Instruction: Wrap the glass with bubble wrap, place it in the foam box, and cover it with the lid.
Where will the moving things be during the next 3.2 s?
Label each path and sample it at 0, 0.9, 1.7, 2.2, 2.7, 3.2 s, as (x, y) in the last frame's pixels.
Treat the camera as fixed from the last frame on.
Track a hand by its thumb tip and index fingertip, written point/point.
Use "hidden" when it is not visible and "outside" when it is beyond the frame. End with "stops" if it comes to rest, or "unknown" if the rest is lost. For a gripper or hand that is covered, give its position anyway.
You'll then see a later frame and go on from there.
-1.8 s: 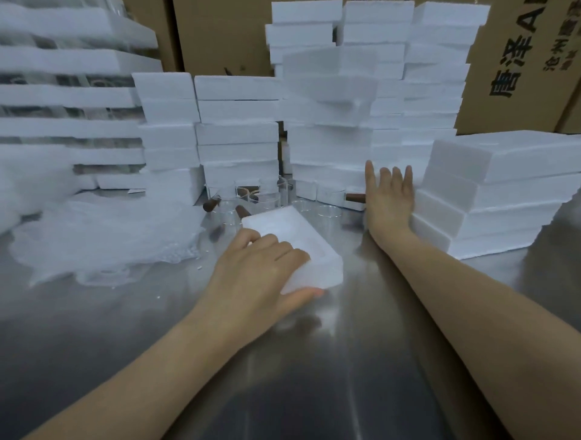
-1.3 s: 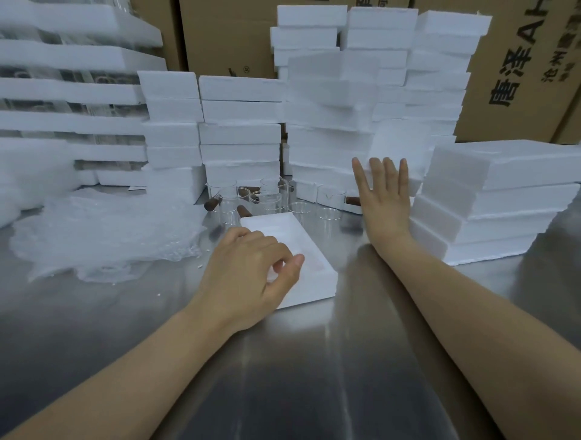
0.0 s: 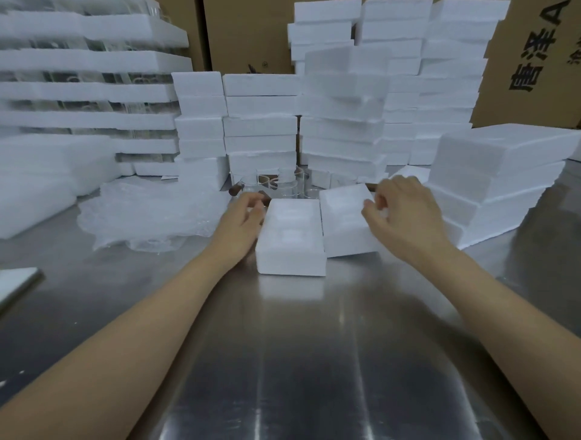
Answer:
white foam box base: (291, 236) (311, 230) (326, 229) stops
white foam box lid: (350, 220) (393, 226) stops
glass cup with wooden handle: (269, 191) (268, 194) (264, 177) (340, 186) (327, 184) (312, 201)
bubble wrap sheet: hidden hidden hidden (185, 192) (214, 189) (274, 201)
left hand: (259, 205)/(264, 197) (259, 202)/(251, 205) (264, 196)/(249, 205) (209, 201)/(202, 194) (202, 164)/(209, 175) (264, 197)/(269, 198)
right hand: (368, 198)/(384, 212) (327, 259)/(326, 243) (303, 215)/(291, 236) (334, 208)/(328, 219) (335, 212)/(325, 224) (315, 204)/(319, 236)

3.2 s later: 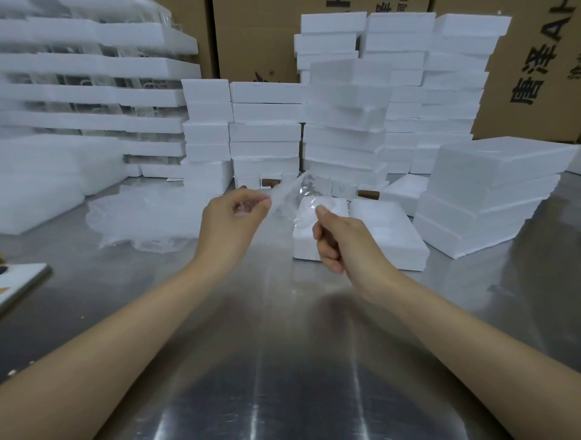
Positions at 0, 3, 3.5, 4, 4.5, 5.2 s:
glass cup with wooden handle: (313, 205) (286, 196) (305, 208) (307, 208) (315, 217) (322, 215)
bubble wrap sheet: (277, 204) (307, 191) (328, 187) (316, 190) (330, 203) (331, 205)
left hand: (267, 200)/(272, 201) (297, 189)/(270, 185) (335, 212)/(327, 183) (338, 210)/(323, 203) (340, 221)/(325, 195) (349, 213)/(338, 201)
right hand: (316, 207)/(319, 238) (350, 190)/(348, 184) (360, 190)/(371, 178) (325, 190)/(321, 223) (336, 194)/(364, 164) (341, 196)/(366, 166)

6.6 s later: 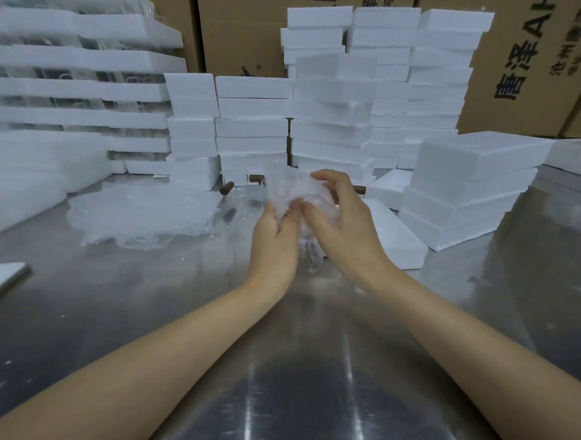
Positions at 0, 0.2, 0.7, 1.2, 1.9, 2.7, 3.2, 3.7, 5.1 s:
glass cup with wooden handle: (298, 207) (281, 211) (291, 206) (302, 215) (311, 217) (313, 205) (296, 216) (306, 215) (304, 215)
bubble wrap sheet: (300, 201) (281, 205) (291, 202) (303, 214) (311, 215) (313, 202) (296, 212) (307, 215) (305, 220)
left hand: (297, 194)/(304, 192) (273, 198)/(287, 196) (307, 208)/(304, 195) (295, 199)/(302, 192) (312, 212)/(307, 189) (311, 199)/(281, 166) (295, 213)/(269, 153) (293, 209)/(314, 204) (298, 203)/(314, 184)
right hand: (304, 202)/(309, 173) (295, 199)/(304, 168) (322, 199)/(309, 175) (306, 207)/(308, 172) (319, 214)/(304, 190) (336, 200)/(327, 180) (300, 205)/(294, 188) (308, 206)/(296, 208) (301, 199)/(294, 192)

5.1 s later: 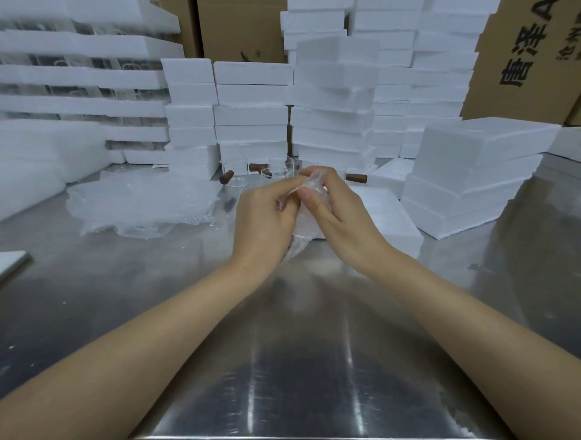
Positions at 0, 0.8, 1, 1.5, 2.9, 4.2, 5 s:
white foam box base: (314, 230) (314, 230) (314, 230) (314, 230) (314, 230) (258, 239) (263, 243)
glass cup with wooden handle: (304, 201) (296, 199) (309, 193) (296, 193) (294, 209) (259, 216) (271, 218)
bubble wrap sheet: (306, 207) (296, 198) (309, 191) (297, 191) (295, 221) (259, 222) (269, 222)
left hand: (298, 190)/(315, 170) (298, 200)/(310, 187) (307, 186)/(306, 170) (281, 173)/(289, 190) (298, 188)/(279, 204) (256, 197)/(236, 207) (278, 202)/(285, 200)
right hand: (302, 185)/(294, 178) (297, 189)/(297, 189) (318, 181)/(303, 168) (294, 205)/(297, 157) (304, 197)/(305, 220) (303, 227)/(286, 196) (288, 247)/(293, 223)

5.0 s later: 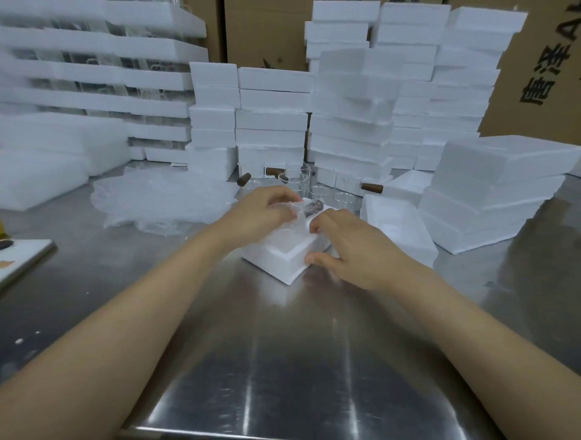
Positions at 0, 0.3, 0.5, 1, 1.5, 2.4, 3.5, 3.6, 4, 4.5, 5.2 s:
white foam box base: (286, 247) (294, 249) (298, 243) (311, 238) (310, 238) (326, 239) (326, 239) (326, 239) (326, 239) (325, 248) (323, 247)
white foam box lid: (399, 229) (399, 229) (399, 229) (399, 229) (399, 229) (412, 213) (416, 90) (374, 124) (327, 194) (325, 210) (322, 210)
glass cup with wooden handle: (290, 222) (294, 229) (290, 221) (299, 217) (298, 217) (302, 215) (302, 215) (302, 215) hidden hidden hidden
bubble wrap sheet: (289, 227) (293, 232) (290, 221) (299, 217) (298, 217) (300, 214) (300, 214) (300, 214) hidden hidden hidden
left hand: (298, 208)/(305, 206) (301, 212)/(309, 219) (262, 179)/(262, 200) (273, 227)/(274, 227) (280, 214)/(269, 234) (283, 209)/(279, 187) (257, 142)/(270, 162) (266, 136)/(284, 159) (289, 173)/(292, 181) (283, 199)/(282, 190) (287, 203)/(294, 201)
right hand: (306, 252)/(311, 228) (303, 255)/(314, 224) (303, 249)/(313, 221) (307, 241)/(325, 228) (311, 230)/(324, 228) (370, 208)/(378, 191) (405, 133)/(418, 122) (379, 146)/(389, 137) (403, 185)/(381, 180) (370, 198)/(357, 185) (359, 197)/(359, 184)

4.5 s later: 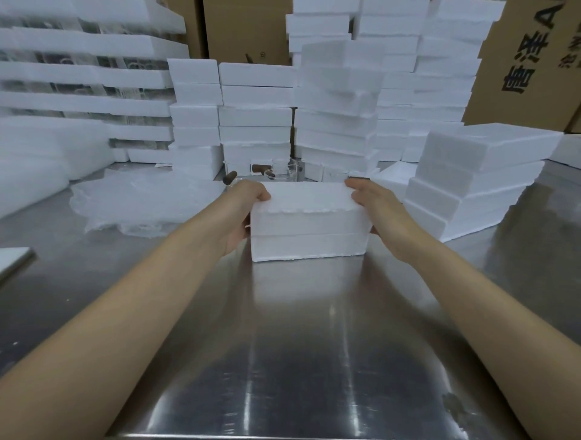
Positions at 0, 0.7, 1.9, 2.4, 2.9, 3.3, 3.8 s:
white foam box base: (310, 243) (308, 242) hidden hidden (490, 118) stops
white foam box lid: (310, 205) (307, 205) hidden hidden (503, 84) stops
left hand: (267, 196)/(266, 186) (270, 199)/(278, 197) unknown

